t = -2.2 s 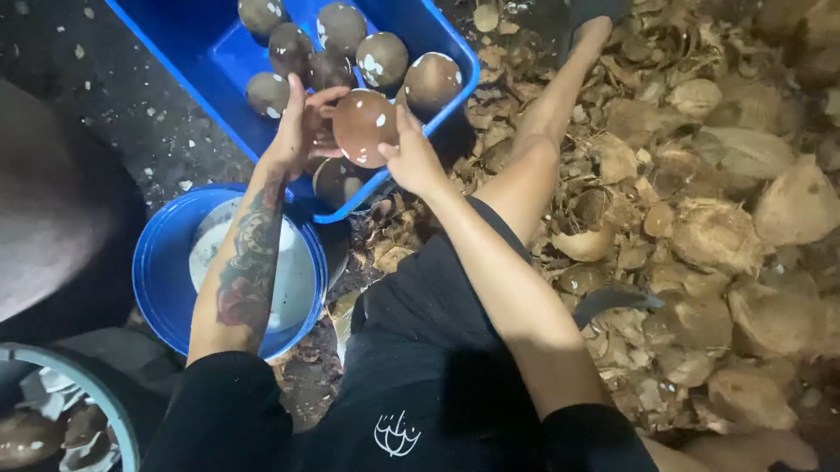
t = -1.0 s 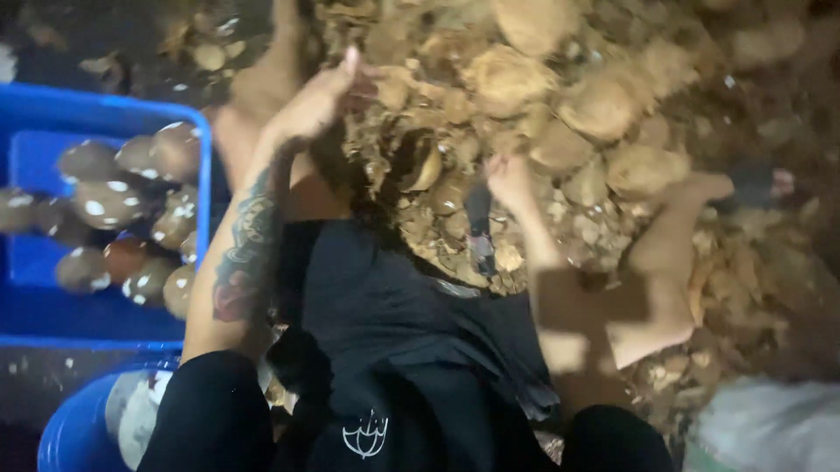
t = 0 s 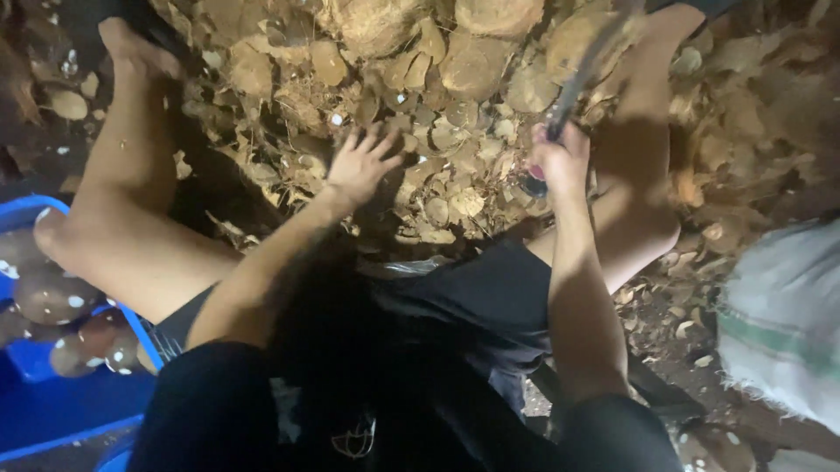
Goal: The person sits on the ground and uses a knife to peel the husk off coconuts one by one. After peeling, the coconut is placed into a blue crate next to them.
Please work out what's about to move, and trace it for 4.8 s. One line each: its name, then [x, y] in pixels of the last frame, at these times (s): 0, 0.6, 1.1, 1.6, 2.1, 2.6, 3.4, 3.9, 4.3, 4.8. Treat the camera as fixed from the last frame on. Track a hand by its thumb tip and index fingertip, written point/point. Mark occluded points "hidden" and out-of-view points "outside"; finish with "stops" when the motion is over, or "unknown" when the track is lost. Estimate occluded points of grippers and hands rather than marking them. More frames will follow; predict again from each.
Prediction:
curved knife: [571, 94] [446, 169] [585, 128] [815, 157] [778, 154] [455, 126] [380, 183] [497, 304] [448, 177] [429, 155]
tan coconut with fibrous shell: hidden hidden hidden hidden hidden [388, 204] [325, 173] [317, 197] [306, 215] [345, 232]
left hand: [379, 182]/[401, 159] [294, 208]/[286, 193] [387, 189]/[379, 187] [495, 174]/[503, 162] [466, 185]/[463, 185] [395, 167]/[377, 161] [283, 151]/[312, 130] [262, 160]/[320, 146] [276, 177]/[337, 181] [359, 230]/[388, 169]
right hand: [530, 156]/[532, 137] [461, 204]/[461, 209] [563, 185]/[566, 194] [704, 159]/[701, 165] [670, 156]/[675, 161] [438, 171]/[445, 167] [368, 194]/[375, 205] [391, 262]/[395, 263] [389, 206]/[392, 160] [386, 225]/[389, 221]

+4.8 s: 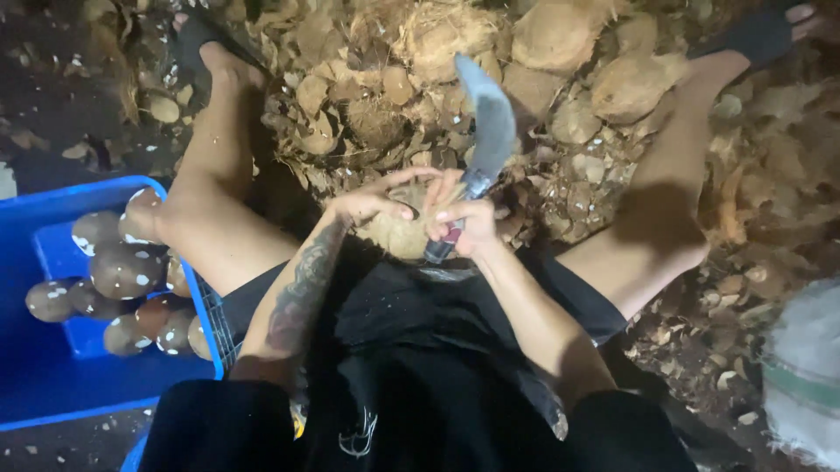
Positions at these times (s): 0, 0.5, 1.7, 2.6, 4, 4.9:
curved knife: [490, 151] outside [548, 168] [505, 277] [426, 215] [415, 222]
tan coconut with fibrous shell: [400, 223] [367, 186] [366, 155] [361, 169] [371, 164] [367, 162]
left hand: [413, 222]/[443, 171] [355, 170]/[386, 152] [330, 129]/[364, 134] [326, 140]/[357, 138] [339, 134]/[370, 136] [334, 134]/[367, 132]
right hand: [439, 217]/[442, 215] [740, 158]/[750, 159] [490, 216]/[506, 202] [406, 266]/[414, 275] [431, 257]/[435, 264] [419, 318]/[424, 326]

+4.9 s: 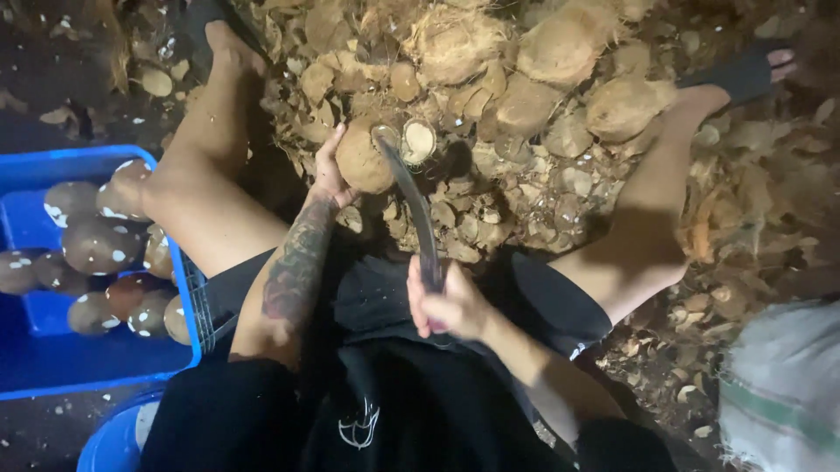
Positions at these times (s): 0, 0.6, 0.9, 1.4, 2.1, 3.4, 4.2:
curved knife: [420, 216] [486, 191] [420, 215] [410, 214] [430, 212] [507, 183] [403, 206]
tan coconut with fibrous shell: [369, 156] [362, 163] [370, 164] [363, 174] [363, 167] stops
right hand: [417, 311]/[421, 319] [435, 270]/[444, 272] [420, 252]/[424, 262] [420, 257]/[424, 236] [429, 261]/[435, 274] [448, 258]/[449, 265] [415, 258]/[421, 255]

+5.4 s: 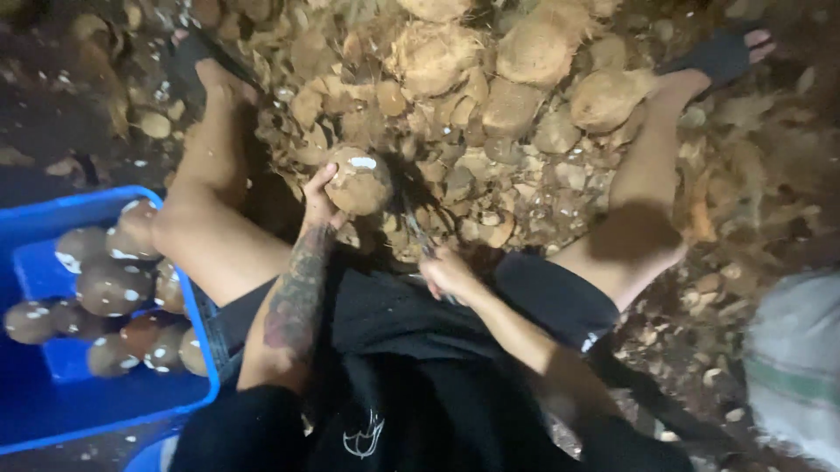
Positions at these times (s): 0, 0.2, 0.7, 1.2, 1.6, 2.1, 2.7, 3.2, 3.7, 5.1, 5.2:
curved knife: [412, 220] [440, 218] [424, 215] [439, 220] [398, 210] [570, 339] [522, 266] [571, 293] [392, 203] [431, 226] [437, 201]
tan coconut with fibrous shell: [358, 181] [361, 187] [347, 178] [350, 181] [347, 182] [353, 177] [351, 173] [347, 179] [344, 163] [335, 170] [332, 166]
left hand: [331, 158]/[346, 152] [324, 156]/[354, 153] [304, 154]/[332, 150] [323, 148]/[353, 149] [324, 151]/[353, 154] [327, 153]/[347, 150] [323, 154]/[339, 150] [322, 151]/[349, 154] [313, 147]/[339, 144] [296, 153]/[327, 139] [291, 152]/[324, 139]
right hand: [415, 262]/[421, 264] [432, 260]/[438, 266] [430, 263]/[440, 271] [445, 261]/[447, 263] [430, 259]/[437, 262] [423, 255]/[430, 262] [425, 250]/[429, 254] [429, 250]/[431, 257] [410, 269]/[415, 273] [429, 259]/[432, 267] [436, 247]/[441, 258]

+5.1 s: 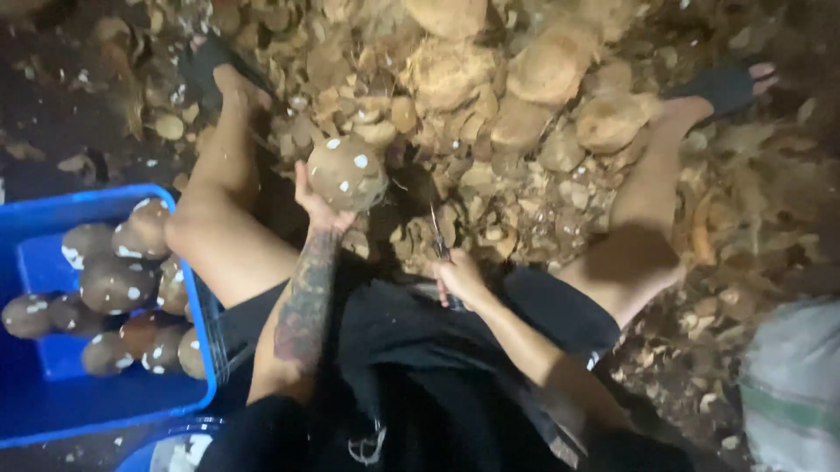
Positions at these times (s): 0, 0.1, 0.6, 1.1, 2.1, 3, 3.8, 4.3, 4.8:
curved knife: [437, 233] [446, 209] [430, 224] [409, 226] [479, 198] [413, 223] [423, 235] [493, 269] [575, 346]
tan coconut with fibrous shell: [346, 173] [344, 168] [361, 184] [368, 189] [359, 188] [365, 178] [356, 170] [366, 173] [362, 191]
left hand: [309, 153]/[341, 142] [305, 153]/[337, 142] [329, 158]/[352, 153] [340, 155]/[358, 159] [327, 156]/[354, 156] [338, 156]/[356, 152] [326, 147]/[349, 142] [341, 151]/[362, 151] [347, 157]/[368, 163]
right hand: [433, 266]/[435, 274] [442, 254]/[447, 265] [432, 265]/[438, 279] [417, 269]/[421, 268] [447, 253]/[453, 269] [417, 265]/[427, 269] [426, 265]/[434, 266] [425, 263]/[429, 274] [439, 266]/[439, 274]

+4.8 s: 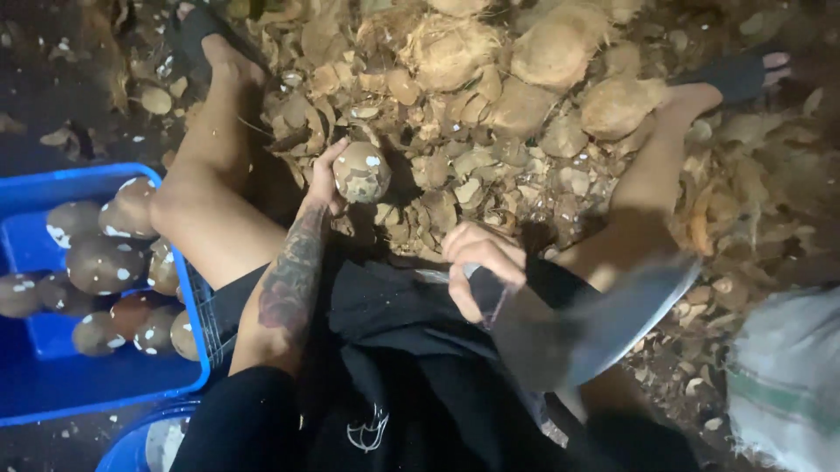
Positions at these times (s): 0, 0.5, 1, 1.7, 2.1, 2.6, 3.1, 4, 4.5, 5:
curved knife: [577, 338] [472, 200] [445, 201] [428, 221] [473, 203] [428, 214] [410, 210] [439, 232] [413, 205] [588, 349]
tan coconut with fibrous shell: [360, 172] [364, 169] [360, 174] [380, 191] [358, 170] [366, 164] [370, 163] [358, 167] [351, 147] [356, 159]
left hand: [344, 136]/[366, 142] [350, 142]/[373, 151] [343, 143]/[368, 146] [367, 163]/[381, 165] [337, 143]/[359, 145] [346, 131]/[366, 133] [348, 135]/[371, 136] [321, 136]/[350, 131] [317, 136]/[337, 129] [332, 133]/[351, 136]
right hand: [440, 254]/[440, 263] [435, 257]/[444, 262] [436, 266]/[451, 261] [449, 274]/[459, 280] [441, 272]/[446, 276] [423, 286]/[430, 302] [427, 268]/[431, 270] [435, 263]/[439, 273] [408, 244]/[413, 255] [432, 236]/[437, 246]

